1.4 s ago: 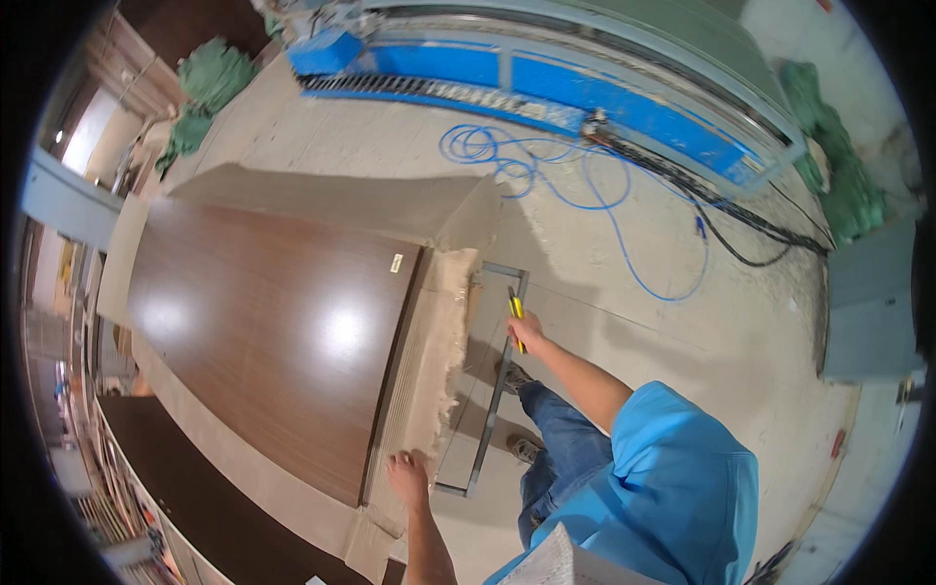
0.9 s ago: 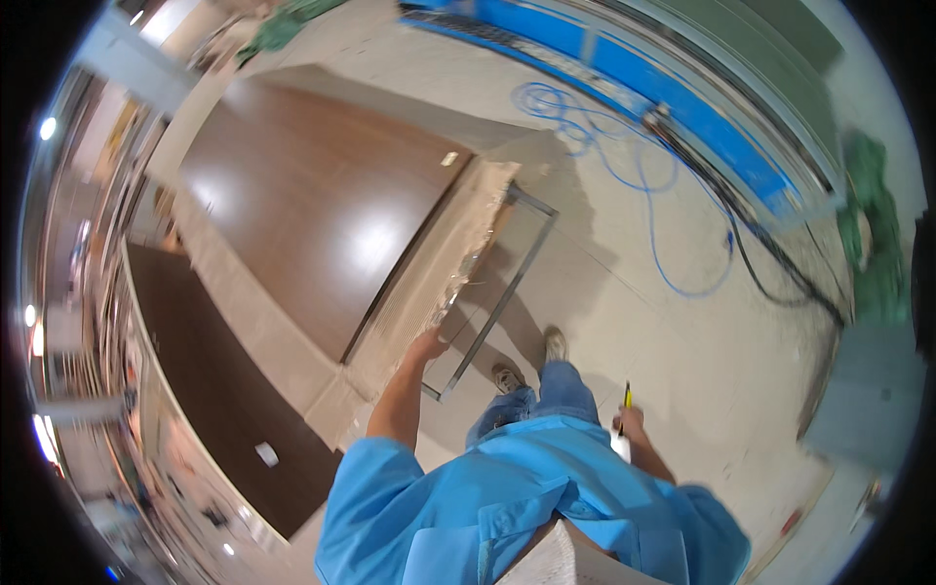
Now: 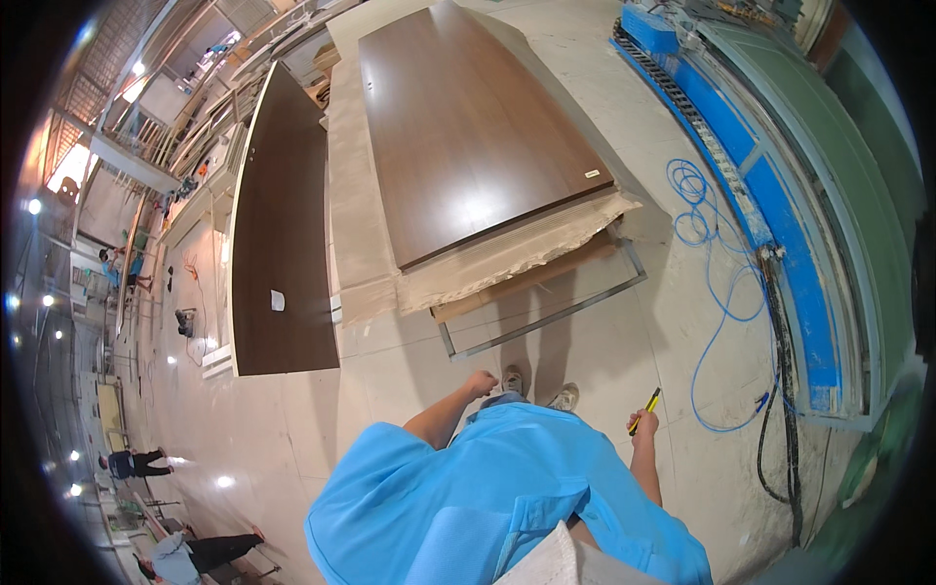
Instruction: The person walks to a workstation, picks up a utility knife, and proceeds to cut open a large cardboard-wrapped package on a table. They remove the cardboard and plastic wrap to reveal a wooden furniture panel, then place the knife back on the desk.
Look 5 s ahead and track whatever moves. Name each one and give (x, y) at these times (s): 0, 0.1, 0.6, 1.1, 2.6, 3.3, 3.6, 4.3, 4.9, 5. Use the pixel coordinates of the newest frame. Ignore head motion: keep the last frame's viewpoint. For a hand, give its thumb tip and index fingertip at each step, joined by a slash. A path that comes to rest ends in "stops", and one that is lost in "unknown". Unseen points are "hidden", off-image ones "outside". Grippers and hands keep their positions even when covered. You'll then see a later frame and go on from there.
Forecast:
yellow utility knife: (645, 411) (638, 414) (634, 422) (543, 528) outside hidden hidden hidden hidden hidden
left hand: (498, 381)/(496, 383) (485, 384)/(484, 387) (499, 372)/(500, 374) (521, 336)/(517, 336) outside unknown
right hand: (639, 410)/(640, 410) (632, 414)/(634, 415) (631, 421)/(627, 423) (543, 525)/(540, 521) outside outside outside unknown

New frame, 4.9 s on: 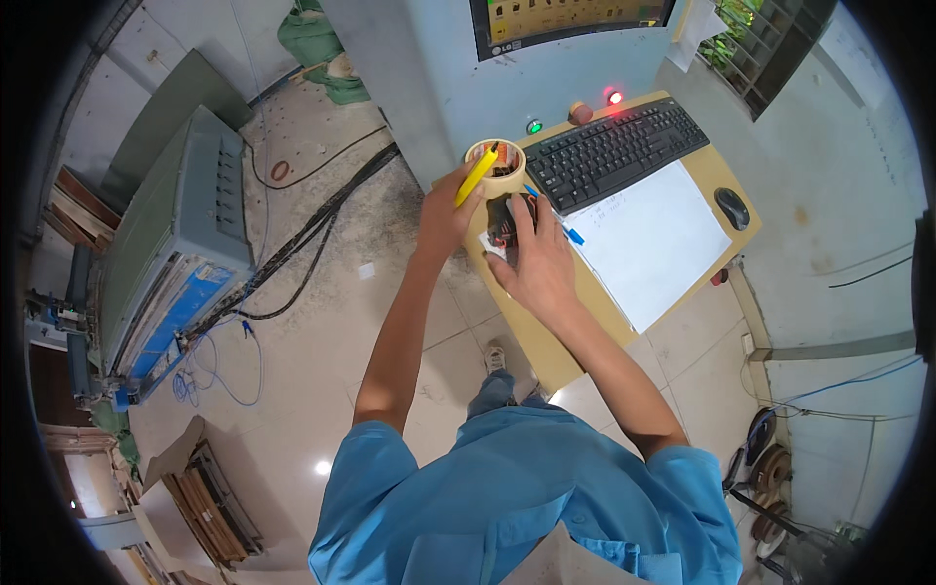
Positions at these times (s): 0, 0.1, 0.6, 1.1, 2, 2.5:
yellow utility knife: (475, 175) (473, 178) (460, 186) (410, 193) (442, 200) (456, 190)
roll of masking tape: (496, 167) (491, 169) (483, 170) (455, 170) (467, 183) (486, 177)
bunch of black binder clips: (502, 170) (502, 170) (502, 170) (502, 170) (529, 146) (487, 186)
left hand: (481, 188)/(472, 164) (480, 191)/(473, 170) (467, 196)/(466, 181) (433, 199)/(435, 187) (453, 210)/(452, 201) (468, 204)/(461, 180)
right hand: (501, 259)/(523, 202) (510, 255)/(530, 203) (505, 253)/(535, 205) (500, 216)/(518, 164) (517, 160)/(516, 146) (519, 155)/(515, 136)

